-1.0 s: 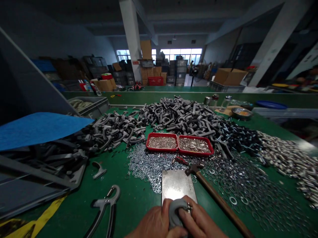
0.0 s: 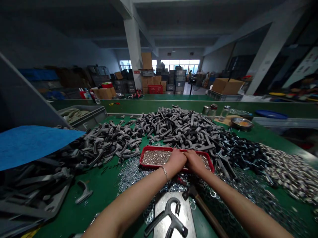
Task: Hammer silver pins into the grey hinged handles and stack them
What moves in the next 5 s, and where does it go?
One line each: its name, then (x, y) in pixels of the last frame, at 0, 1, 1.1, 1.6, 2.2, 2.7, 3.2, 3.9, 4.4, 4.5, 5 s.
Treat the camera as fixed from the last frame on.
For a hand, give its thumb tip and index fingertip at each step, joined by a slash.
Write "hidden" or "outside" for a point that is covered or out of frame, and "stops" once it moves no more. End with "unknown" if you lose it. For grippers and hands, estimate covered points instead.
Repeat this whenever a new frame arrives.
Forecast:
wooden-handled hammer: (204, 208) hidden hidden hidden (204, 208) (194, 212) hidden hidden (209, 217) stops
red-handled screwdriver: (180, 182) (180, 182) (180, 182) (180, 182) (180, 182) (180, 182) (180, 182) (179, 181) (183, 190) (183, 190) (176, 199)
long grey hooked handle: (163, 214) (173, 201) (173, 200) (172, 198) (174, 205) (170, 204) (171, 205) (179, 221) (179, 226) (179, 226) (179, 231)
short grey lever handle: (175, 226) (173, 230) (172, 229) (173, 228) (178, 229) (177, 225) (177, 227) (166, 216) (167, 219) stops
left hand: (189, 162)/(187, 158) (169, 208)/(169, 213) (171, 210)/(171, 215) (173, 212)/(172, 216) outside/(176, 217) (170, 237)/(175, 217) (169, 235)/(165, 201) (166, 235)/(166, 211) (168, 234)/(167, 212) (168, 233)/(166, 211) (167, 232)/(166, 209)
right hand: (183, 160)/(184, 157) (187, 198)/(185, 200) (185, 199)/(186, 205) (182, 202)/(181, 207) (206, 217)/(207, 217) (201, 223)/(200, 225) unknown

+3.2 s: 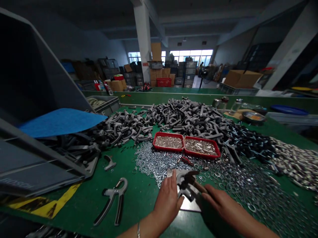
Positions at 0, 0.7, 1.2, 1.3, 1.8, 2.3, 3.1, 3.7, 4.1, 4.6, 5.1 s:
red-handled screwdriver: (188, 161) (187, 160) (191, 163) (191, 164) (184, 169) (193, 164) (188, 167) (194, 166) (184, 170) (209, 157) hidden
long grey hooked handle: (179, 178) (186, 190) (186, 193) (186, 193) (186, 196) (186, 193) (187, 195) (186, 193) (186, 196) (185, 190) (184, 186)
short grey lever handle: (185, 193) (175, 185) (176, 187) (176, 187) (176, 187) (175, 188) (176, 187) (176, 187) (176, 188) (175, 185) (175, 185)
left hand: (179, 196)/(176, 173) (176, 195)/(177, 180) (177, 195)/(177, 180) (177, 195)/(176, 180) (177, 194)/(176, 178) (178, 194)/(176, 180) (178, 194)/(176, 180) (178, 194)/(176, 180) (178, 194)/(176, 179) (179, 190)/(177, 176) (167, 141)/(166, 138)

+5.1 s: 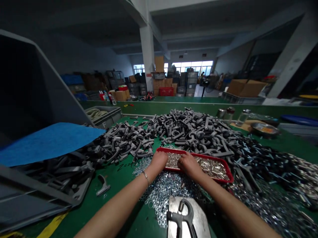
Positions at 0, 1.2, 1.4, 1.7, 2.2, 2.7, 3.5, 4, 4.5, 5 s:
long grey hooked handle: (190, 223) (193, 237) (192, 237) (192, 235) (191, 234) (191, 235) (192, 226) (191, 225) (192, 231) (194, 228)
short grey lever handle: (178, 221) (178, 227) (178, 226) (178, 224) (179, 222) (179, 223) (178, 230) (178, 231) (179, 222) (180, 221)
left hand: (169, 159)/(168, 155) (169, 221)/(170, 222) (171, 229)/(170, 226) (178, 216)/(176, 217) (173, 224)/(176, 229) (169, 224)/(170, 229) (186, 214)/(183, 216) (181, 225)/(188, 216) (172, 234)/(180, 231) (176, 224)/(177, 230)
right hand: (180, 163)/(181, 166) (186, 218)/(186, 223) (187, 219)/(186, 223) (187, 219)/(186, 222) (190, 224)/(183, 220) outside/(185, 232) outside outside outside outside

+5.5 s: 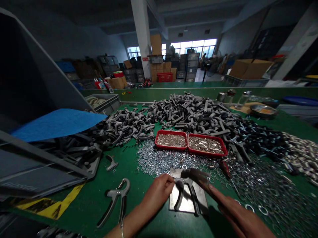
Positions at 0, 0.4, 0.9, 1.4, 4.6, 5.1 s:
wooden-handled hammer: (210, 189) (208, 190) (219, 186) (217, 186) hidden hidden
left hand: (171, 185)/(174, 187) (180, 170)/(182, 173) (183, 168)/(184, 171) (184, 169)/(184, 172) unknown
right hand: (222, 212)/(210, 187) (220, 202)/(209, 185) (226, 198)/(220, 186) (224, 198)/(218, 185) unknown

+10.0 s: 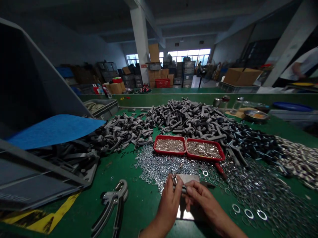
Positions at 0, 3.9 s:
short grey lever handle: (180, 190) (183, 210)
silver coil spring: (174, 180) (181, 196)
left hand: (180, 181)/(180, 180) (187, 202)/(184, 209)
right hand: (188, 188)/(185, 191) (187, 224)/(185, 218)

